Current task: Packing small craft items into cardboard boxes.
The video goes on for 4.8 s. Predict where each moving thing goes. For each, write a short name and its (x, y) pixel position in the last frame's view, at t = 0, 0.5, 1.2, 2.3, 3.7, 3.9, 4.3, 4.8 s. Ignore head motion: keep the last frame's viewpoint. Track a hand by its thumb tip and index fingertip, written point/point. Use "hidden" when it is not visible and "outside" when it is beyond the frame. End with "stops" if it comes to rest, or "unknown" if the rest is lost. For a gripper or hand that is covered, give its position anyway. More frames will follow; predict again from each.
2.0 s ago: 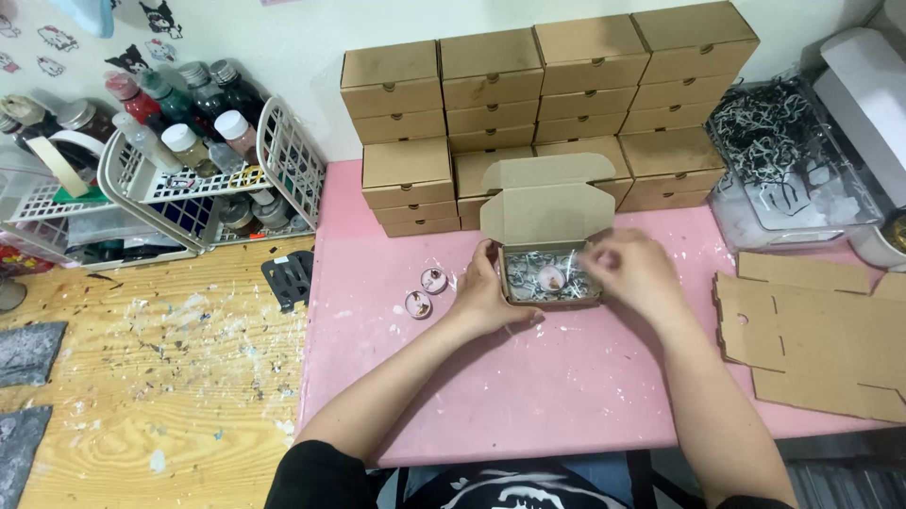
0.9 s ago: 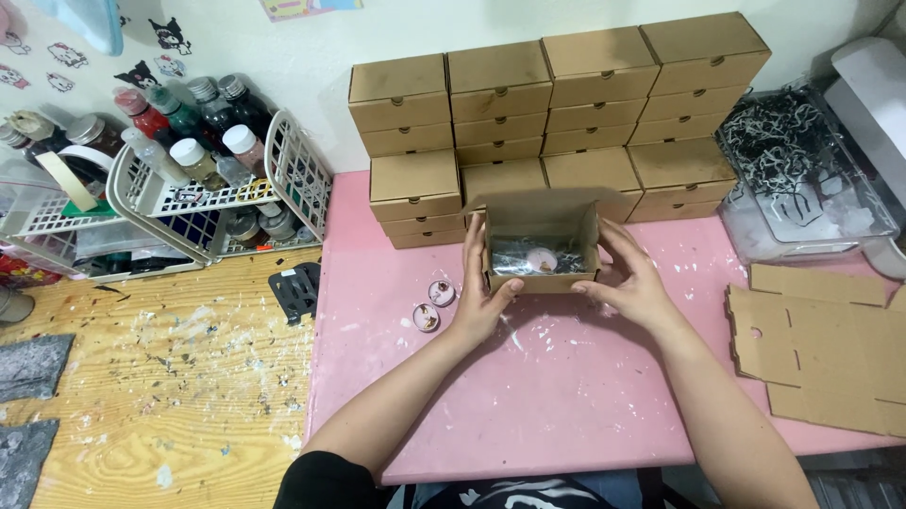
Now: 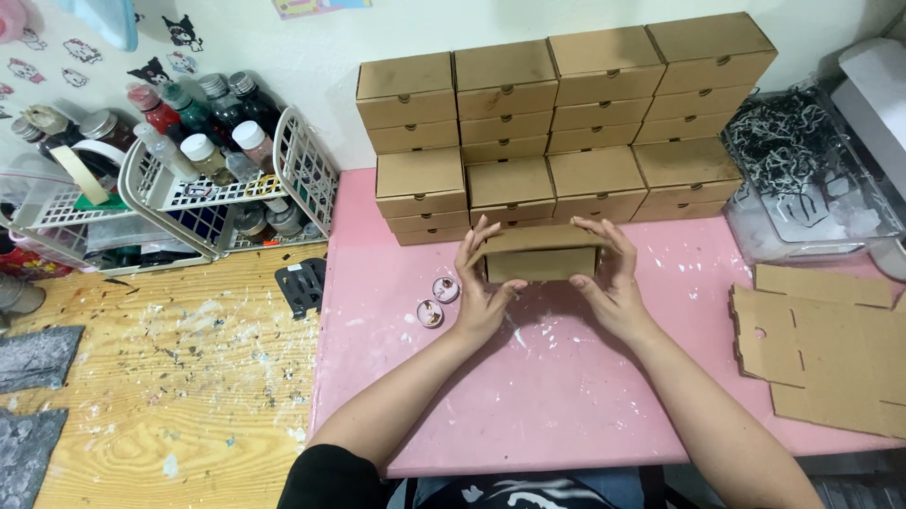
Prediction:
left hand: (527, 285)/(473, 232) (519, 280)/(496, 234) (518, 283)/(499, 243) (529, 295)/(514, 256) (525, 311)/(486, 224) (529, 307)/(487, 222) (528, 281)/(480, 216) (535, 281)/(492, 224)
right hand: (568, 277)/(603, 222) (573, 274)/(595, 231) (580, 273)/(596, 236) (590, 274)/(602, 227) (570, 313)/(591, 223) (574, 309)/(599, 222) (570, 283)/(608, 201) (575, 259)/(601, 211)

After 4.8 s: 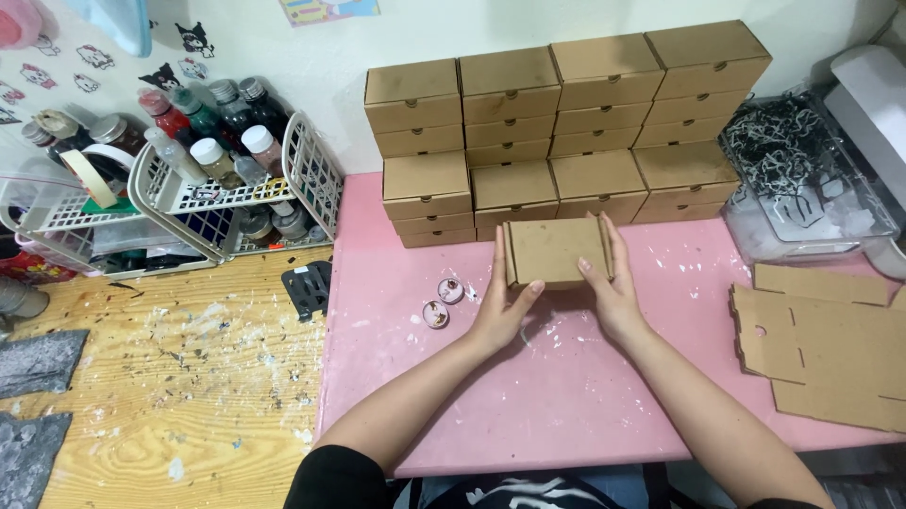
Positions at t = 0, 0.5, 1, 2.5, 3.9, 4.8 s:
small brown cardboard box: (558, 252) (560, 240) (535, 200) (534, 177) stops
foldable cardboard box blank: (832, 348) (832, 348) (832, 348) (884, 354) (625, 277) (606, 294)
left hand: (541, 284)/(498, 228) (535, 274)/(502, 226) (507, 242)/(485, 199) (737, 377)/(753, 337) (555, 333)/(551, 317) (559, 348)/(564, 305)
right hand: (580, 263)/(605, 216) (571, 273)/(620, 213) (554, 227)/(575, 192) (760, 305)/(776, 295) (609, 363)/(593, 325) (653, 307)/(652, 290)

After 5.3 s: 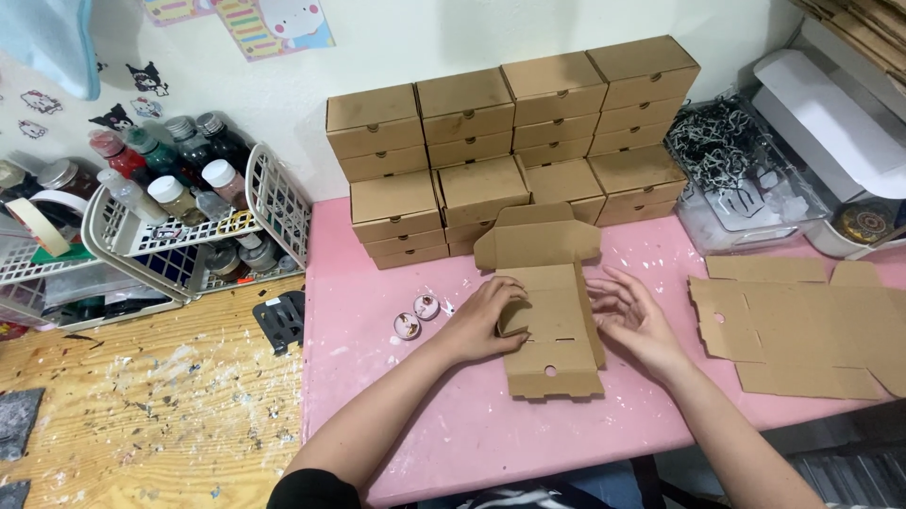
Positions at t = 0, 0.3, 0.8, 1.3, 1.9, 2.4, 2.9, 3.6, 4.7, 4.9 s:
left hand: (524, 340)/(522, 299) (517, 342)/(520, 301) (515, 326)/(509, 302) (503, 311)/(493, 295) (514, 323)/(500, 302) (524, 335)/(514, 302) (539, 344)/(514, 278) (507, 410)/(540, 300) (533, 345)/(523, 334) (533, 346)/(528, 335)
right hand: (598, 322)/(603, 269) (593, 370)/(563, 285) (598, 368)/(567, 303) (582, 350)/(571, 302) (580, 318)/(580, 262) (569, 337)/(571, 281) (552, 351)/(552, 289) (559, 349)/(556, 290) (564, 358)/(585, 345) (564, 359)/(583, 346)

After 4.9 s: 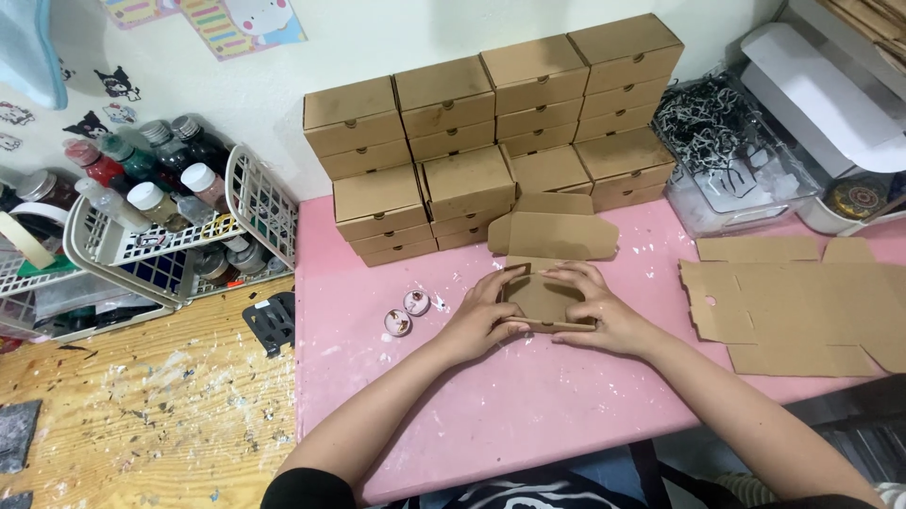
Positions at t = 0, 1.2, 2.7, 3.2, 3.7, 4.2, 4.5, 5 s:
foldable cardboard box blank: (549, 283) (562, 266) (560, 281) stops
clump of black and white shredded paper: hidden (722, 153) (566, 247) (555, 298) (560, 300) (570, 303) stops
left hand: (526, 335)/(521, 325) (566, 301)/(569, 268) (558, 260)/(559, 255) (537, 303)/(537, 275) (544, 304)/(545, 284) (629, 263)/(627, 245) (681, 210)/(689, 164) (696, 179)/(703, 173)
right hand: (558, 346)/(577, 333) (718, 167)/(719, 150) (727, 173)/(750, 146) (568, 283)/(562, 273) (578, 317)/(569, 307) (715, 203)/(706, 148) (714, 179)/(719, 165) (704, 205)/(698, 170)

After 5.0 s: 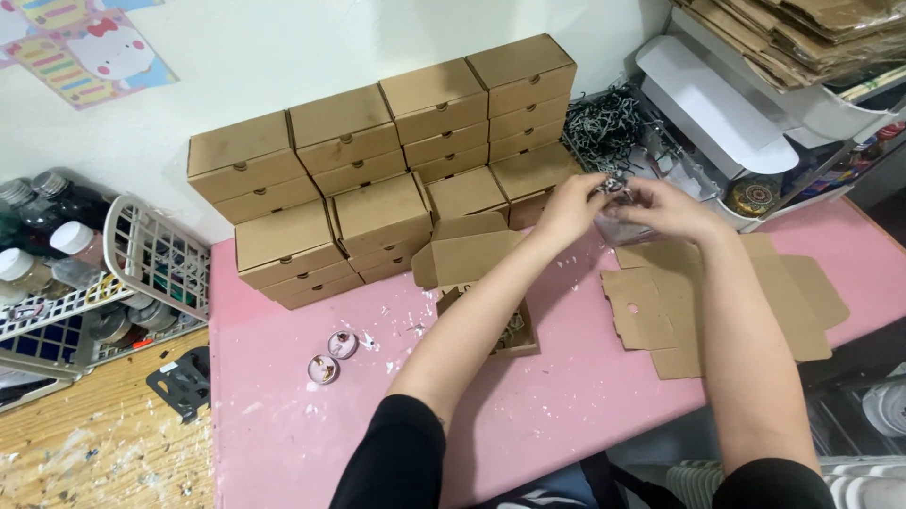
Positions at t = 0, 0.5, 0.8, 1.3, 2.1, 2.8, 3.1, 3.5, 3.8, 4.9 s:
clump of black and white shredded paper: (510, 331) (510, 331) (510, 331) (497, 335) (503, 338) (494, 344) stops
small tuft of dark shredded paper: (613, 189) (491, 240) (483, 306) (491, 316) (502, 328) (493, 338) stops
black paper strand: hidden hidden hidden hidden hidden hidden (387, 300) (402, 299) (410, 298) (470, 283)
left hand: (609, 194)/(614, 188) (487, 248)/(501, 243) (479, 323)/(485, 293) (464, 330)/(471, 310) (483, 338)/(512, 319) (465, 325)/(480, 313) (467, 318)/(483, 305) (391, 312)/(386, 290) (395, 314)/(399, 299) (470, 304)/(454, 295)
right hand: (619, 218)/(610, 184) (548, 240)/(553, 246) (504, 311)/(497, 285) (514, 316)/(502, 298) (527, 305)/(529, 281) (490, 319)/(473, 280) (497, 317)/(483, 302) (503, 308)/(498, 300) (517, 303)/(517, 288) (491, 313)/(481, 308)

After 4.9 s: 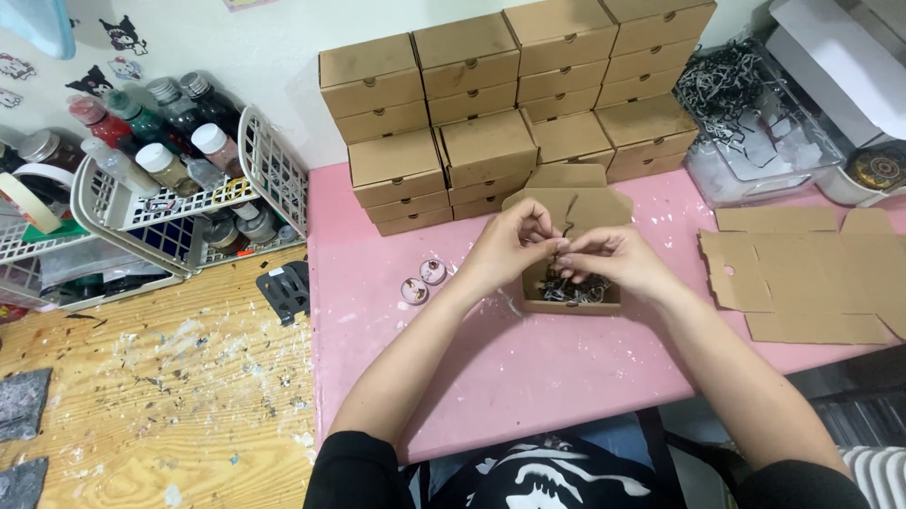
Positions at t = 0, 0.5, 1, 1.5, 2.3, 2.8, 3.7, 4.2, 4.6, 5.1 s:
clump of black and white shredded paper: (573, 288) (597, 282) (574, 288) stops
small tuft of dark shredded paper: (572, 286) (597, 278) (574, 284) stops
small clear plastic bag: hidden hidden hidden hidden hidden (721, 163) (529, 242) (527, 272) (520, 288) (522, 294)
left hand: (560, 243)/(545, 232) (580, 292)/(581, 278) (534, 262)/(542, 245) (550, 276)/(554, 262) (549, 280)/(553, 258) (542, 272)/(544, 253) (514, 231)/(513, 223) (526, 252)/(524, 228) (522, 264)/(510, 236) (524, 270)/(517, 244)
right hand: (572, 259)/(561, 253) (592, 246)/(584, 234) (605, 236)/(591, 224) (624, 241)/(608, 231) (723, 172)/(745, 156) (719, 160)/(725, 151) (549, 244)/(542, 230) (543, 255)/(547, 224) (543, 262)/(543, 228) (542, 269)/(539, 235)

